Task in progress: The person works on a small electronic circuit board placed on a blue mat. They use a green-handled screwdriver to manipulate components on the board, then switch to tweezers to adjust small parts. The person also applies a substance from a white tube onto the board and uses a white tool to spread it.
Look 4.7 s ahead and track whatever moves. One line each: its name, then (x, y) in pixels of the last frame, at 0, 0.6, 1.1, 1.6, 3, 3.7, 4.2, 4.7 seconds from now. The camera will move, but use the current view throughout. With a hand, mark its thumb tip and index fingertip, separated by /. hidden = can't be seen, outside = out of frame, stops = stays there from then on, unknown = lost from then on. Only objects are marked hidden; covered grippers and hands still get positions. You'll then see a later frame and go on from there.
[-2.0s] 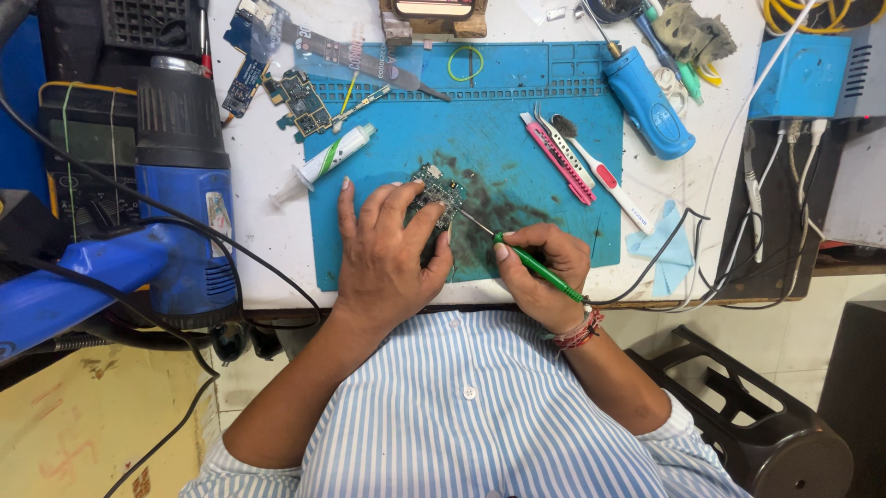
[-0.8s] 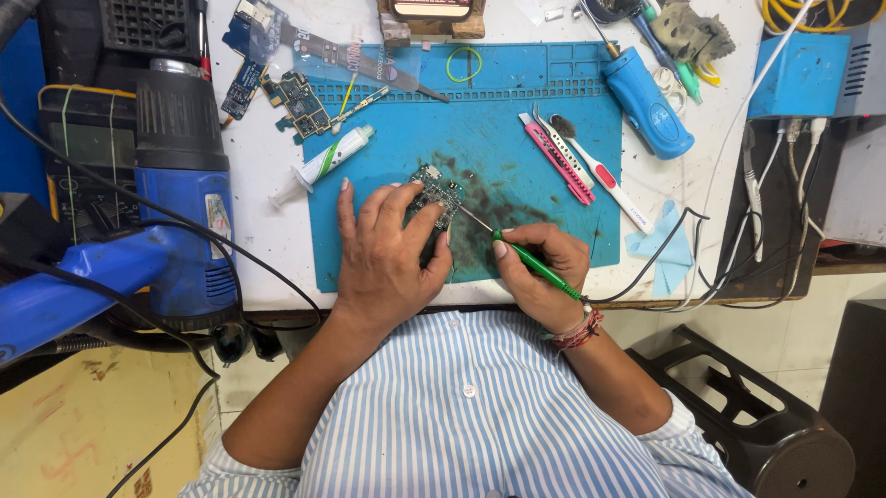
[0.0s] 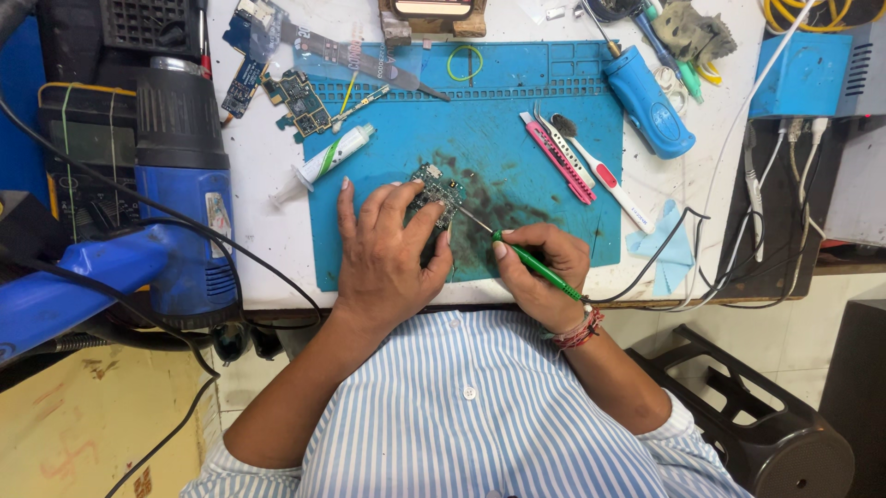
green-handled soldering iron: (529, 261) (530, 260) (528, 260) (527, 261) (541, 245) (550, 257) (559, 234) (586, 240)
flat metal file: (365, 62) (365, 62) (365, 62) (365, 62) (365, 62) (365, 62) (362, 53) (404, 94)
left hand: (446, 239)/(437, 206) (446, 238)/(437, 205) (446, 239)/(437, 206) (446, 239)/(437, 205) (445, 238)/(438, 204) (425, 237)/(438, 200) (435, 130)/(459, 76) (435, 84)/(457, 65)
right hand: (502, 244)/(508, 238) (502, 244)/(507, 236) (500, 245)/(506, 238) (500, 245)/(505, 237) (517, 230)/(525, 220) (528, 241)/(533, 231) (542, 220)/(549, 206) (575, 228)/(583, 213)

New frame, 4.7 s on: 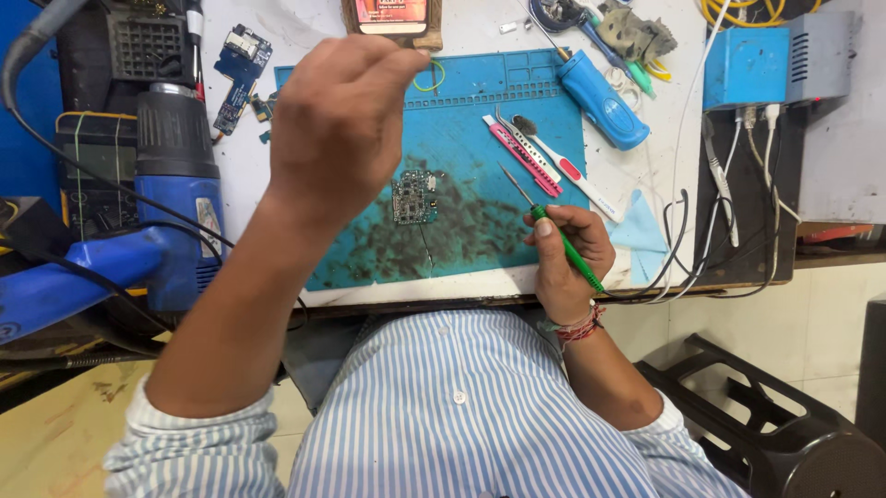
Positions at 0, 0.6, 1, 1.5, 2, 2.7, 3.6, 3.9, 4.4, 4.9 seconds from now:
green-handled soldering iron: (556, 235) (510, 211) (478, 218) (495, 212) (524, 204) (496, 271) stops
flat metal file: (375, 108) (419, 146) (420, 147) (418, 148) (407, 132) stops
left hand: (394, 93)/(410, 75) (368, 198)/(380, 183) (371, 204)/(383, 187) (369, 206)/(380, 188) (358, 178)/(363, 161) (416, 245)/(411, 228) stops
right hand: (545, 225)/(552, 211) (487, 200)/(493, 185) (465, 199)/(468, 184) (474, 189)/(475, 177) (505, 189)/(509, 177) (473, 260)/(480, 253) stops

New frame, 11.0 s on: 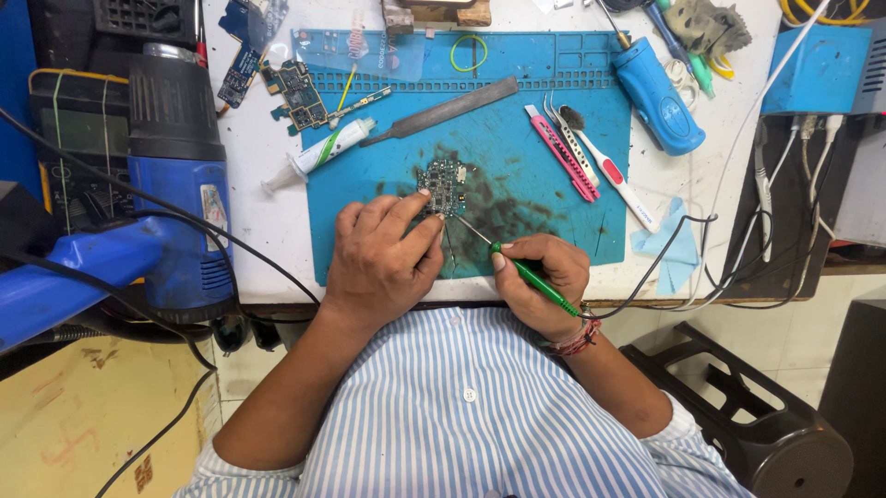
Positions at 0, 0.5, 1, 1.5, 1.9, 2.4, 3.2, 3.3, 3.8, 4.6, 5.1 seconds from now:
left hand: (437, 236)/(438, 218) (435, 236)/(436, 217) (436, 236)/(437, 217) (437, 237)/(437, 218) (432, 236)/(431, 193) (439, 232)/(424, 185) (438, 233)/(433, 207) unknown

